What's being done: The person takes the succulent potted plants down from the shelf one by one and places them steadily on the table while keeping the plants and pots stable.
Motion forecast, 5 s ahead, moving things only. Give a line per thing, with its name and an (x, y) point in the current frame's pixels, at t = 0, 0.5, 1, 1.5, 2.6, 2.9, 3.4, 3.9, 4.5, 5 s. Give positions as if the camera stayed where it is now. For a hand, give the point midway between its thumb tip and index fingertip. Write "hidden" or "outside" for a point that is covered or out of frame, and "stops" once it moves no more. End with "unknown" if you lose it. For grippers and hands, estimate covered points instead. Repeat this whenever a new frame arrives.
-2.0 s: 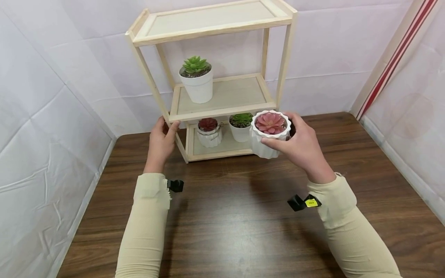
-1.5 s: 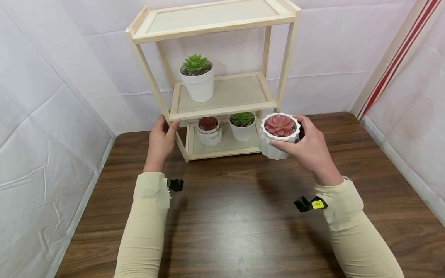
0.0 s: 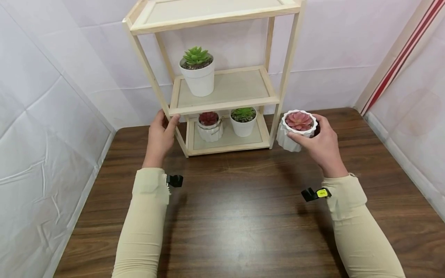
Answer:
pink succulent in white ribbed pot: (297, 130) (296, 129) (295, 127) (292, 128) (287, 130) (287, 131) stops
right hand: (298, 125) (298, 124) (297, 124) (294, 125) (290, 129) (290, 130) (291, 131) (291, 131) (294, 125) (300, 118)

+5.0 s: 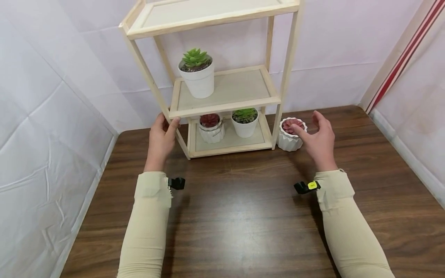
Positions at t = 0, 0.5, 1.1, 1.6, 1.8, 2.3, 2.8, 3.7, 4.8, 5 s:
right hand: (302, 118) (303, 115) (296, 116) (291, 116) (288, 115) (280, 114) (272, 110) (267, 94) (256, 84) (253, 83)

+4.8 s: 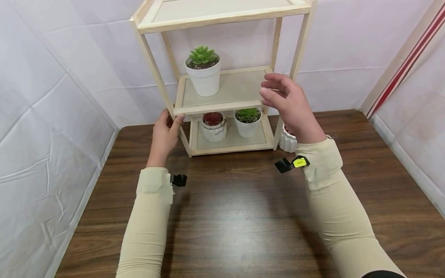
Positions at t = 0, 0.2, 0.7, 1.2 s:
right hand: (263, 84) (260, 83) (254, 81) (249, 79)

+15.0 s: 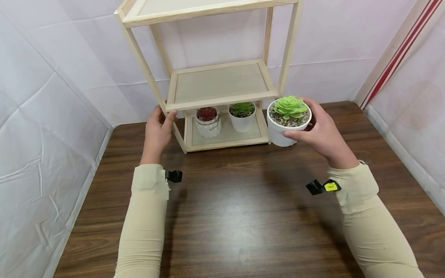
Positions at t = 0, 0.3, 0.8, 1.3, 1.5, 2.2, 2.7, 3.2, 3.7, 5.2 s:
light green succulent in large smooth white pot: (288, 121) (291, 124) (297, 126) (299, 130) (300, 134) (298, 141) (297, 144) (296, 146) stops
right hand: (289, 117) (292, 120) (299, 123) (301, 128) (301, 131) (300, 138) (300, 141) (299, 143) stops

